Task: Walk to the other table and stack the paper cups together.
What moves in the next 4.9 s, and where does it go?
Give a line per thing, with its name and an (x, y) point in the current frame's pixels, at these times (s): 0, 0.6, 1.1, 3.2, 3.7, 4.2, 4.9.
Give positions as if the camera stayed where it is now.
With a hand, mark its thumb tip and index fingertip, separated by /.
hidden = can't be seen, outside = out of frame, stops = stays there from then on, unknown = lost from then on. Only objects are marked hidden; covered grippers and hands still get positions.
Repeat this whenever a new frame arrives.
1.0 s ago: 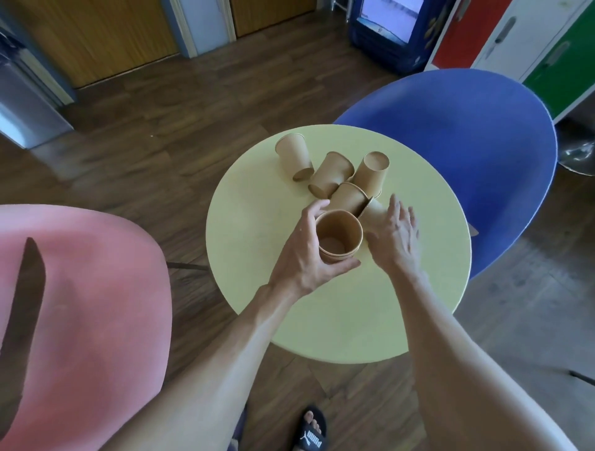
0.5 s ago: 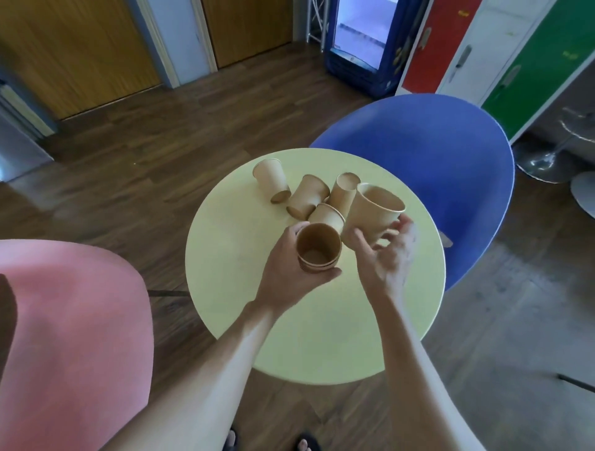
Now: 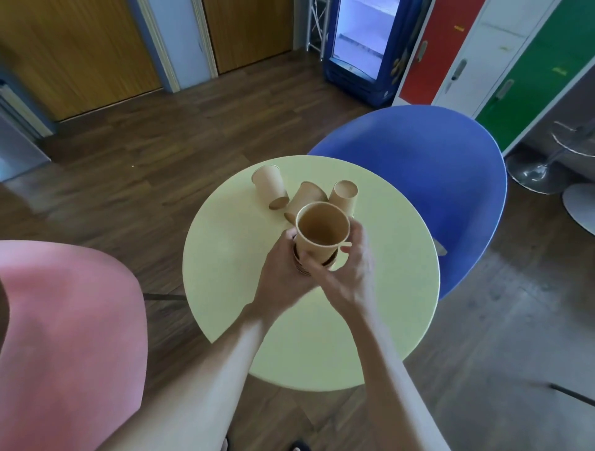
stack of brown paper cups: (315, 260) (292, 256) (293, 254) (296, 229) (289, 228) (283, 228) (272, 225)
brown paper cup: (322, 232) (292, 244) (293, 241) hidden hidden hidden hidden
brown paper cup: (321, 223) (321, 221) (337, 211) (294, 218) hidden hidden hidden
brown paper cup: (343, 197) (343, 197) (343, 197) (345, 175) (312, 197) (281, 216) (271, 213)
left hand: (332, 267)/(310, 235) (316, 269)/(285, 228) (316, 266)/(287, 228) (317, 241)/(287, 207) unknown
right hand: (303, 252)/(335, 218) (324, 223)/(339, 205) (339, 214)/(336, 220) (326, 184)/(334, 187) unknown

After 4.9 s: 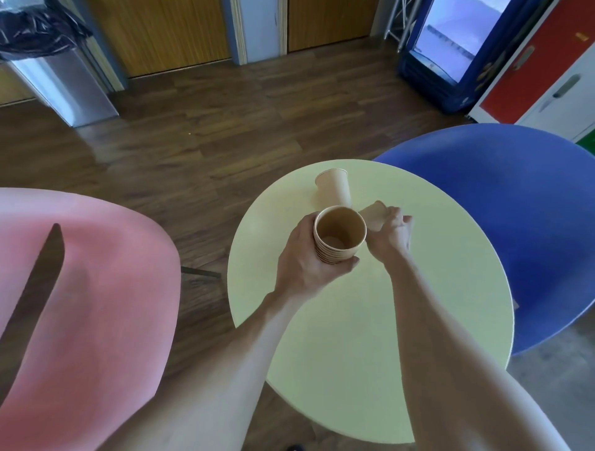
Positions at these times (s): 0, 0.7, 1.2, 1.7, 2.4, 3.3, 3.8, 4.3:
stack of brown paper cups: (338, 244) (340, 243) (356, 247) (380, 250) (388, 233) (392, 246) (394, 258) (395, 260)
brown paper cup: (376, 217) (378, 194) (362, 235) (385, 236) (394, 218) hidden hidden hidden
brown paper cup: (334, 188) (334, 188) (334, 188) (334, 188) (337, 189) (405, 201) (400, 239) (399, 245)
left hand: (358, 260)/(327, 217) (362, 259)/(329, 218) (381, 258)/(353, 227) (331, 261)/(335, 215) (350, 189)/(313, 199) (405, 232)/(383, 196) (438, 245)/(413, 199) (416, 237)/(401, 211)
right hand: (360, 226)/(387, 210) (385, 208)/(389, 210) (363, 239)/(380, 208) (353, 254)/(408, 217) (361, 235)/(406, 212) (360, 244)/(402, 222) (361, 263)/(403, 236) (368, 277)/(409, 241)

